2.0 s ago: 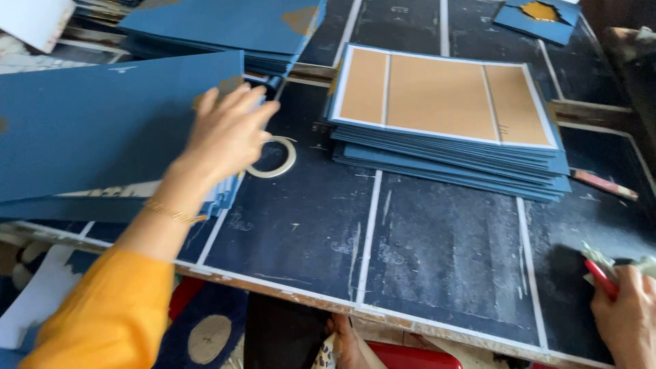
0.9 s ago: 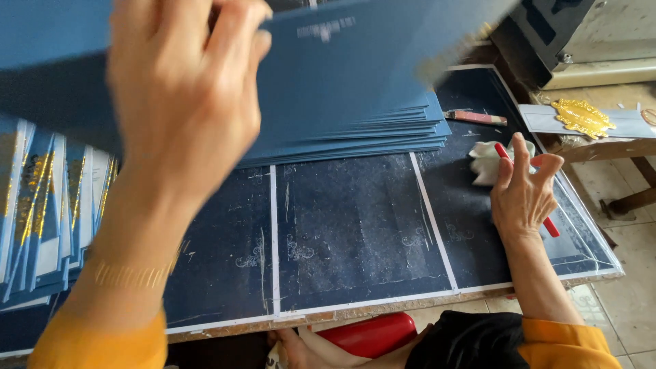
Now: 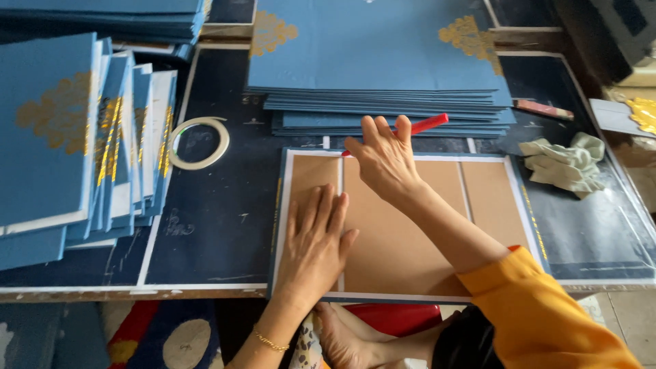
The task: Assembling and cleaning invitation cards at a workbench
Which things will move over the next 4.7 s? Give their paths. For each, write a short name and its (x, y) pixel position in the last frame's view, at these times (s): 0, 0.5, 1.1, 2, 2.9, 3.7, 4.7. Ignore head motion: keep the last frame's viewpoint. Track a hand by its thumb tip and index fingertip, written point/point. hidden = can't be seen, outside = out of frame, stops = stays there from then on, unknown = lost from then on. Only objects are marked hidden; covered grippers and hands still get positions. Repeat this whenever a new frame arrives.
red pen-shaped tool: (400, 134) (397, 145) (525, 161) (583, 296) (533, 288) (564, 244) (564, 239)
left hand: (357, 231)/(344, 196) (356, 231)/(344, 196) (369, 219)/(360, 184) (369, 221)/(355, 182) (367, 219)/(354, 183) (287, 207)/(266, 172) (256, 88)/(267, 65)
right hand: (364, 152)/(354, 148) (357, 161)/(355, 156) (469, 150)/(483, 151) (498, 277)/(498, 267) (499, 278)/(513, 283) (514, 210)/(527, 216) (514, 205)/(523, 214)

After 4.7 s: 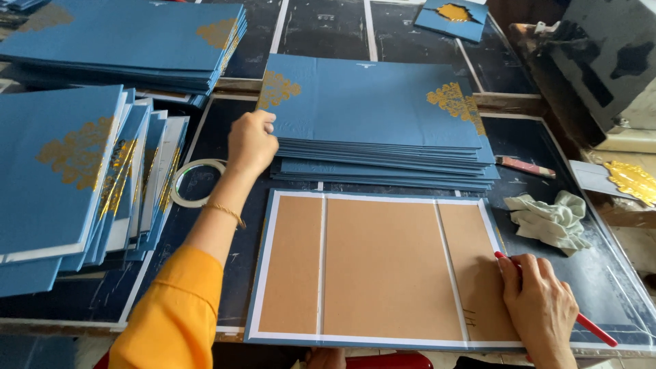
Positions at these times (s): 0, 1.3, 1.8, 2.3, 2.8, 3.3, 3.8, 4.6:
red pen-shaped tool: (556, 299) (554, 298) (555, 301) (555, 303) (556, 302) (555, 309) (441, 226) (385, 194)
blue invitation card: (367, 103) hidden (338, 143) (359, 48) (360, 111) stops
right hand: (504, 261)/(514, 270) (507, 261)/(513, 269) (506, 264)/(514, 272) (508, 265)/(514, 274) (508, 266)/(515, 274) (506, 268)/(521, 275) (406, 242)/(381, 229) (345, 188)/(342, 194)

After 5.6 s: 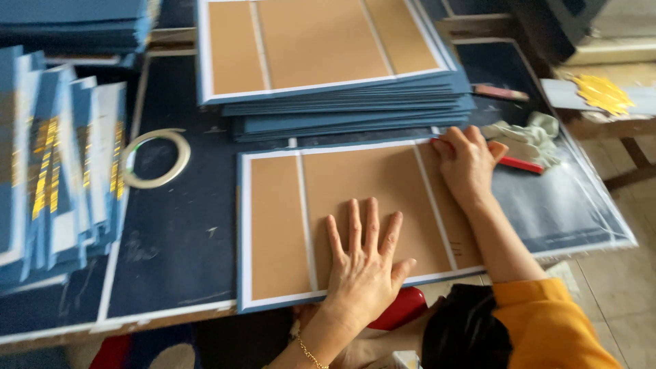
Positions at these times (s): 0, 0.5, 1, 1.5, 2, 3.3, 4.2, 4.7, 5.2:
red pen-shaped tool: (492, 157) (472, 145) (532, 214) (541, 275) (542, 288) (581, 221) (578, 223) (577, 222) (546, 141)
blue invitation card with tally marks: (371, 217) (371, 217) (371, 217) (371, 217) (371, 217) (404, 126) (375, 223) (367, 223) (367, 223)
left hand: (412, 263)/(398, 212) (436, 260)/(426, 214) (440, 258)/(427, 210) (440, 256)/(428, 210) (442, 258)/(432, 214) (398, 87)/(390, 102) (395, 286)/(394, 278) (315, 107)/(317, 80) (309, 72)/(307, 67)
right hand: (440, 140)/(442, 147) (421, 140)/(422, 141) (466, 203)/(473, 202) (464, 261)/(470, 266) (470, 268)/(470, 267) (533, 185)/(542, 195) (531, 186)/(539, 193) (530, 186)/(537, 194) (500, 110)/(510, 118)

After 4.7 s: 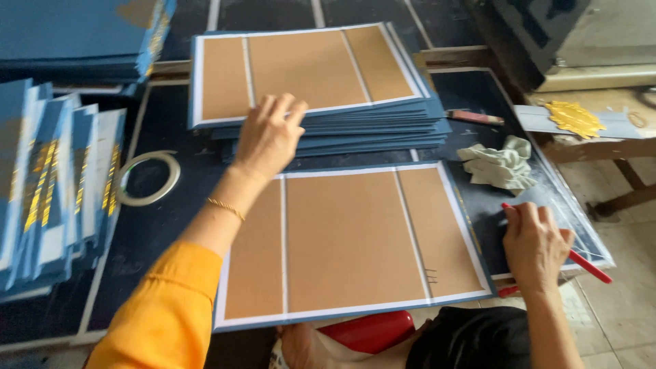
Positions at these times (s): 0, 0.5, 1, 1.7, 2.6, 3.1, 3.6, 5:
red pen-shaped tool: (558, 244) (521, 164) (490, 142) (510, 160) outside (490, 181) (439, 115) (495, 209)
blue invitation card: (302, 72) (300, 72) (308, 194) (342, 254) (343, 295) hidden hidden hidden
blue invitation card: hidden hidden (305, 91) (305, 91) (369, 153) (324, 256) stops
blue invitation card: hidden outside outside outside outside outside (312, 66) (337, 133)
left hand: (301, 131)/(302, 108) (293, 101)/(291, 97) (242, 248)/(238, 262) (335, 339)/(339, 326) (184, 55)/(167, 40) (195, 205)/(209, 176) (208, 122)/(196, 121) (205, 213)/(200, 192)
right hand: (511, 208)/(519, 216) (477, 135)/(487, 143) (468, 143)/(490, 155) (454, 149)/(464, 137) (588, 72)/(610, 60) (475, 190)/(485, 193) (423, 118)/(432, 122) (462, 196)/(473, 185)

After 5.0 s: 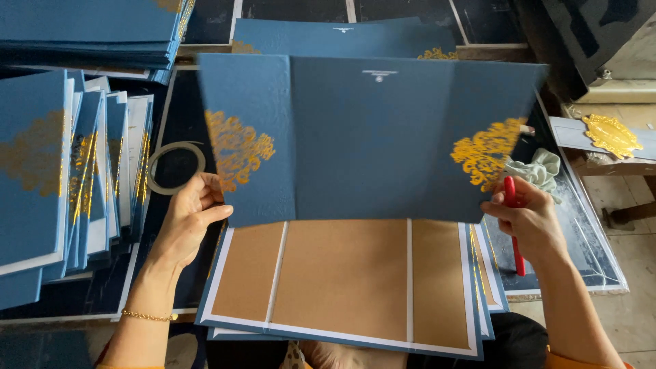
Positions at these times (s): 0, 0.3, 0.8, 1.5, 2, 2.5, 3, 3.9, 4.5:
red pen-shaped tool: (515, 225) (522, 223) (503, 169) (536, 182) (520, 237) (470, 115) (489, 160) (487, 165) (617, 94)
blue invitation card: (364, 138) (356, 270) (356, 270) (356, 270) hidden hidden hidden hidden hidden
blue invitation card: hidden (349, 134) (349, 114) (352, 201) (347, 256) (347, 256) (347, 256) hidden hidden
blue invitation card: (343, 39) (343, 39) (343, 39) (343, 39) (343, 39) (350, 73) (358, 84) (356, 268) (356, 268)
blue invitation card: hidden hidden hidden hidden hidden hidden hidden (341, 92) (379, 62)
left hand: (230, 210)/(226, 190) (211, 209)/(229, 215) (239, 140)/(231, 126) (222, 143)/(213, 145) (204, 227)/(208, 227) (235, 105)/(220, 94) (230, 98)/(226, 96) (215, 137)/(221, 107) (229, 3)/outside
right hand: (482, 208)/(495, 199) (489, 205)/(482, 202) (469, 154)/(478, 141) (513, 174)/(510, 171) (495, 244)/(496, 255) (461, 125)/(470, 121) (459, 133)/(466, 135) (466, 142)/(459, 133) (585, 44)/(599, 47)

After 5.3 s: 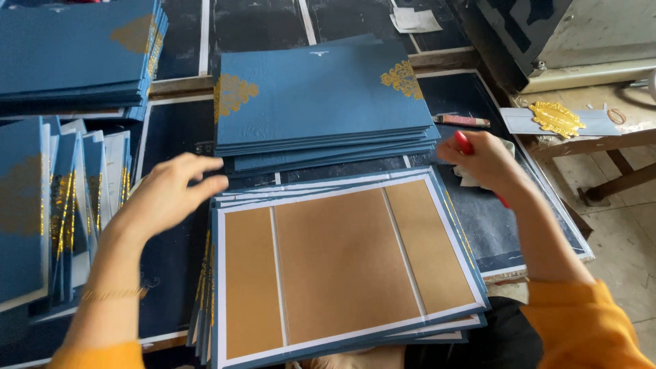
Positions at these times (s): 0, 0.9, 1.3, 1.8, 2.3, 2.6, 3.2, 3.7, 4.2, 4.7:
red pen-shaped tool: (482, 169) (462, 163) (469, 168) (437, 126) (498, 164) (525, 216) (503, 253) (530, 256) (510, 234) (493, 188)
blue invitation card: (320, 92) (317, 111) (341, 254) (341, 254) (341, 254) (341, 254) hidden hidden hidden hidden
blue invitation card: hidden hidden (319, 93) (318, 96) (328, 55) (354, 177) (354, 251) (355, 246) (358, 236) (327, 152)
stack of blue invitation cards: hidden hidden hidden hidden hidden hidden (356, 267) (353, 252) (358, 219) (327, 150)
left hand: (223, 182)/(223, 163) (218, 166)/(214, 137) (202, 168)/(221, 167) (267, 151)/(268, 132) (228, 45)/(226, 42) (241, 225)/(268, 209) (231, 249)/(207, 236) (236, 248)/(219, 256) (201, 254)/(181, 204) (226, 190)/(209, 171)
right hand: (441, 151)/(439, 152) (432, 155)/(433, 143) (438, 156)/(435, 145) (429, 138)/(428, 114) (468, 140)/(468, 134) (500, 183)/(493, 182) (461, 216)/(464, 226) (477, 235)/(508, 238) (476, 248)/(476, 226) (459, 208)/(458, 179)

